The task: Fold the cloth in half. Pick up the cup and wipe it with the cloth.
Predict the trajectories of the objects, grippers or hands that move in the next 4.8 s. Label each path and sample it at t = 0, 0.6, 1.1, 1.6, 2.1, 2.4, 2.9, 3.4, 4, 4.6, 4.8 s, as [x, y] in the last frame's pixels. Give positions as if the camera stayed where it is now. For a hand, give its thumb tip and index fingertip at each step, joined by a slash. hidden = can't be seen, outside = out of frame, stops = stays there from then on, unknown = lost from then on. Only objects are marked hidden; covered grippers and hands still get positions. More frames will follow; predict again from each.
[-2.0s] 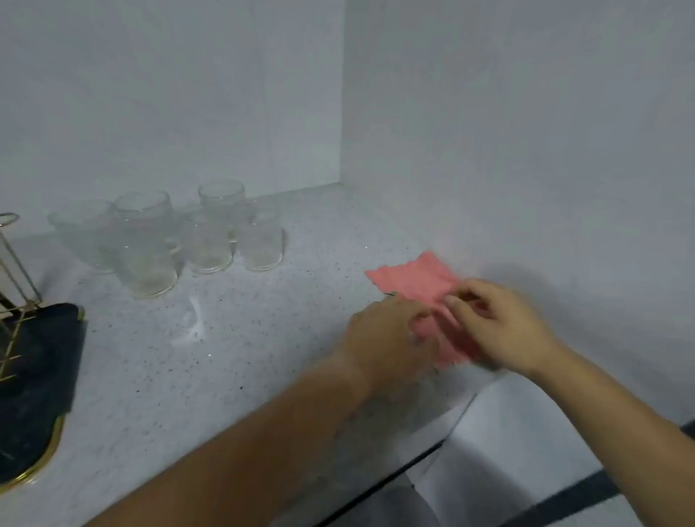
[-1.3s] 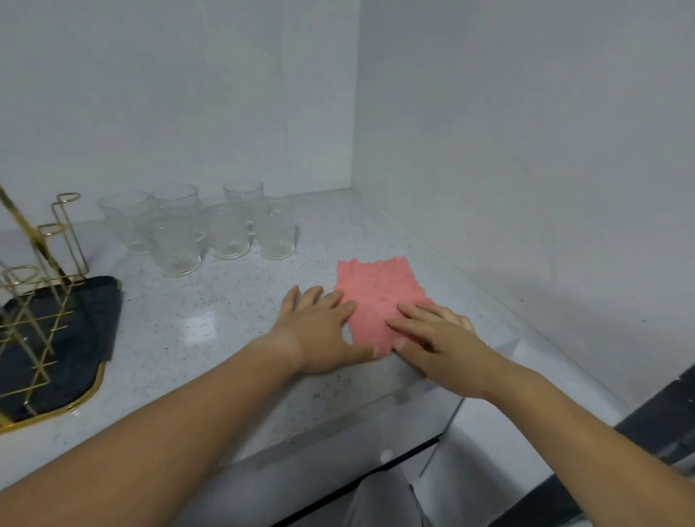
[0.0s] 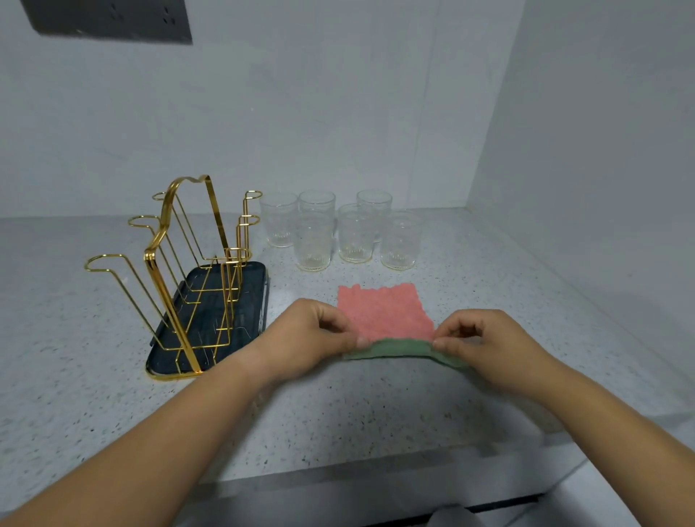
pink and green cloth: [387, 321] [382, 311] [393, 310] [466, 253] [431, 246] [440, 259] [387, 257] [371, 262] [381, 269] [396, 259] [395, 268]
clear ribbed glass cup: [401, 241] [401, 241] [401, 241] [401, 238] [402, 240] [410, 250] [368, 265] [354, 270] [358, 272] [370, 275] [368, 269]
left hand: [363, 341]/[358, 343] [365, 279]/[341, 283] [385, 288]/[360, 285] [416, 245]/[379, 229] [421, 244]/[389, 232] [426, 246]/[401, 228] [374, 241]/[379, 242] [349, 232]/[356, 253] [365, 229]/[359, 253] [359, 228]/[381, 241] [342, 220]/[360, 244]
right hand: [432, 345]/[435, 348] [391, 284]/[394, 282] [404, 281]/[418, 285] [483, 223]/[484, 236] [438, 225]/[440, 235] [458, 233]/[433, 246] [377, 249]/[387, 215] [369, 234]/[361, 232] [381, 235]/[365, 233] [385, 233]/[352, 243] [390, 233]/[373, 229]

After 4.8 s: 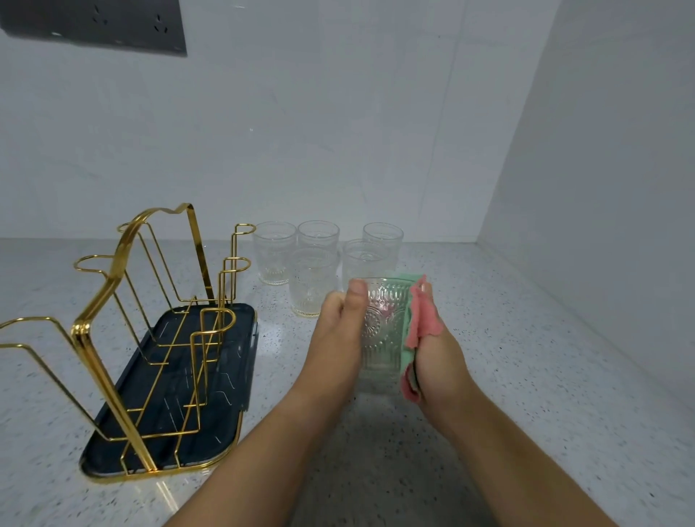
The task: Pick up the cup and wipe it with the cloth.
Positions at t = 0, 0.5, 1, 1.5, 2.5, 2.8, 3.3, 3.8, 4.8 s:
pink and green cloth: [417, 328] [414, 310] [383, 333] [392, 344] [419, 308] [415, 294] [427, 308] [428, 320] [445, 343]
clear ribbed glass cup: [380, 324] [379, 328] [372, 318] [373, 320] [390, 321] [390, 319] [391, 324] [395, 338] [404, 345]
left hand: [357, 271]/[372, 293] [369, 274]/[384, 288] [368, 279]/[384, 299] [361, 273]/[380, 292] [411, 321]/[382, 299] [407, 320]/[393, 295] [407, 336]/[395, 295] [410, 324]/[405, 305] [421, 337]/[415, 321]
right hand: [414, 285]/[388, 276] [402, 278]/[371, 295] [387, 298]/[388, 270] [399, 300]/[385, 275] [439, 276]/[415, 296] [438, 276]/[409, 266] [407, 336]/[393, 293] [449, 320]/[422, 338] [434, 371]/[463, 379]

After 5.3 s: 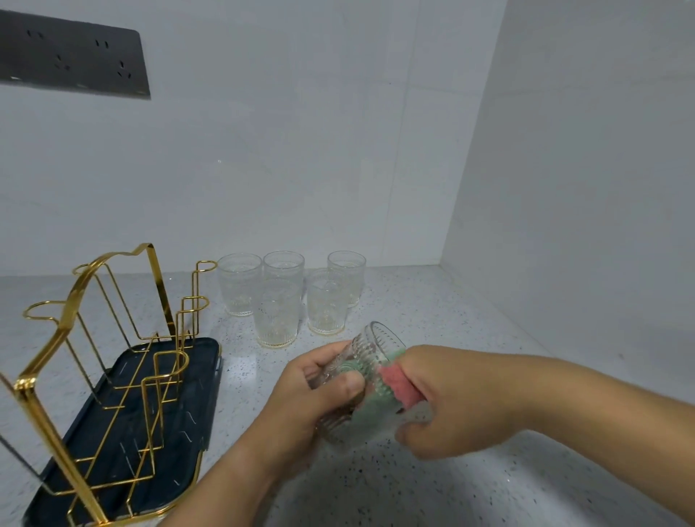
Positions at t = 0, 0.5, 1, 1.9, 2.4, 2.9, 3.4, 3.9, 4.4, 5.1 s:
pink and green cloth: [391, 388] [399, 393] [389, 377] [363, 359] [344, 345] [353, 371] [321, 349] [351, 333] [340, 369] [385, 400]
clear ribbed glass cup: [363, 385] [366, 381] [355, 394] [340, 348] [328, 344] [342, 363] [328, 347] [338, 352] [337, 350] [362, 372]
left hand: [374, 376]/[375, 353] [392, 414]/[381, 351] [364, 381]/[389, 368] [323, 329]/[353, 338] [329, 318]/[344, 332] [330, 325]/[383, 361] [308, 317]/[356, 336] [341, 339]/[335, 334] [310, 318]/[357, 355] [330, 322]/[390, 398]
right hand: [392, 428]/[417, 428] [397, 455]/[400, 439] [384, 481]/[420, 430] [384, 324]/[351, 353] [360, 309]/[364, 355] [371, 331]/[390, 370] [333, 314]/[348, 360] [364, 285]/[374, 341] [329, 369]/[369, 398] [394, 413]/[388, 433]

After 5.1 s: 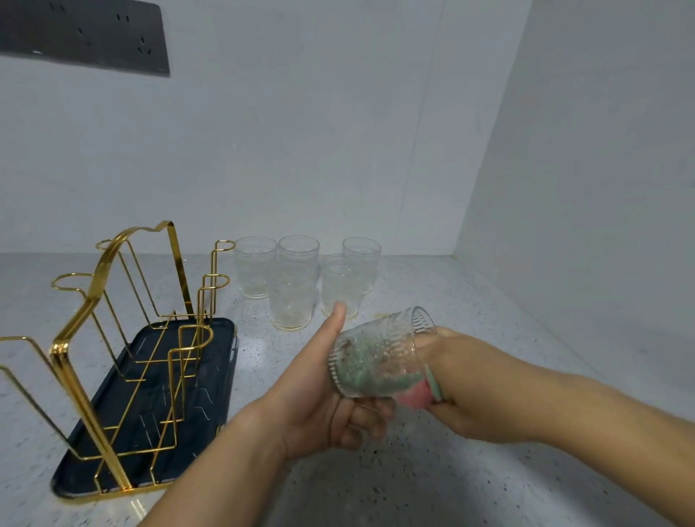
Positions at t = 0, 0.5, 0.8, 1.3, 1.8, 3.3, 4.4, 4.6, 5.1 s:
pink and green cloth: [404, 382] [396, 398] [391, 367] [369, 342] [381, 320] [391, 334] [377, 316] [368, 364] [359, 381]
clear ribbed glass cup: [382, 354] [372, 363] [376, 349] [348, 334] [359, 325] [378, 345] [346, 333] [331, 319] [324, 315]
left hand: [351, 304]/[410, 381] [372, 315]/[397, 356] [364, 308]/[383, 336] [334, 303]/[344, 323] [348, 300]/[355, 293] [405, 366]/[388, 314] [361, 304]/[364, 305] [358, 302]/[341, 286] [356, 300]/[321, 288]
right hand: [413, 396]/[407, 415] [377, 406]/[389, 413] [365, 397]/[376, 405] [386, 317]/[389, 359] [390, 287]/[404, 331] [390, 293]/[412, 335] [375, 316]/[374, 273] [375, 331]/[333, 321] [379, 356]/[339, 347]

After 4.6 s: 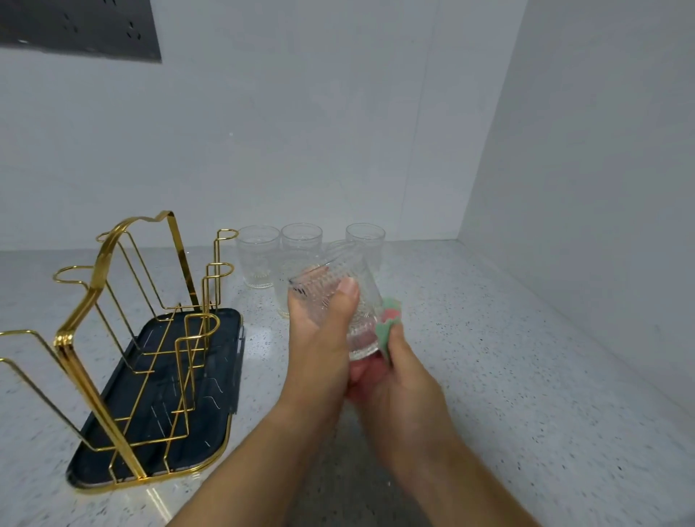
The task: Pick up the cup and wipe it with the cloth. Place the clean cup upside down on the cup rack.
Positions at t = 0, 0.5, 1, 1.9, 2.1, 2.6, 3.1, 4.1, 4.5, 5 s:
pink and green cloth: [378, 348] [368, 364] [384, 305] [397, 372] [406, 382] [416, 391] [413, 414] [405, 402] stops
clear ribbed glass cup: [339, 304] [331, 301] [347, 297] [369, 309] [380, 310] [358, 312] [373, 331] [363, 233] [341, 216] [240, 169]
left hand: [365, 286]/[347, 271] [364, 284]/[327, 274] [351, 284]/[391, 295] [404, 315]/[362, 279] [413, 323]/[373, 286] [389, 320]/[352, 280] [407, 342]/[369, 299] [392, 188]/[317, 145] [352, 200]/[341, 189] [244, 172]/[232, 145]
right hand: [383, 315]/[340, 306] [389, 340]/[348, 332] [383, 304]/[407, 263] [422, 298]/[356, 307] [429, 296]/[366, 316] [417, 346]/[404, 360] [413, 357]/[406, 341] [377, 254]/[365, 214] [364, 179]/[355, 177] [229, 129]/[234, 132]

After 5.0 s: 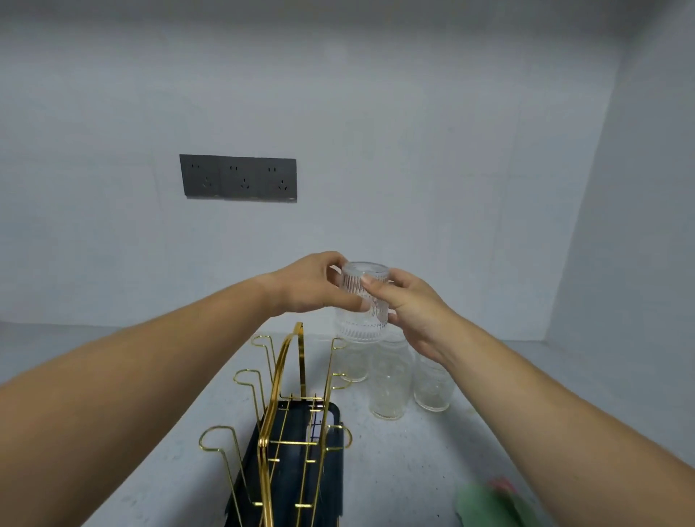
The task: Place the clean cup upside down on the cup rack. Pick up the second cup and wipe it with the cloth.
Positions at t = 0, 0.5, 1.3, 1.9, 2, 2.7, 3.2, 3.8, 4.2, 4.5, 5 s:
pink and green cloth: [494, 507] [494, 507] [494, 507] [494, 507] [494, 507] [494, 507] [494, 507] [494, 507] [487, 526] [483, 511] [510, 479]
clear ribbed glass cup: [363, 302] [335, 333] [334, 364] stops
clear ribbed glass cup: [433, 385] [433, 385] [433, 385] [433, 385] [433, 385] [440, 376] [435, 374] [475, 421] [447, 436] [437, 437] [450, 441]
left hand: [367, 307]/[356, 281] [338, 336]/[327, 311] [340, 347]/[322, 343] [381, 311]/[360, 293] [414, 313]/[389, 293] [462, 391]/[421, 374] [453, 386]/[413, 361] [504, 435]/[472, 399] [477, 434]/[442, 405] [460, 430]/[430, 400] [470, 432]/[436, 401]
right hand: [361, 278]/[360, 275] [334, 318]/[331, 304] [338, 341]/[326, 339] [414, 318]/[411, 317] [457, 320]/[451, 326] [488, 378]/[473, 381] [459, 366]/[444, 363] [516, 405]/[477, 396] outside/[486, 522] outside [530, 456]/[514, 470]

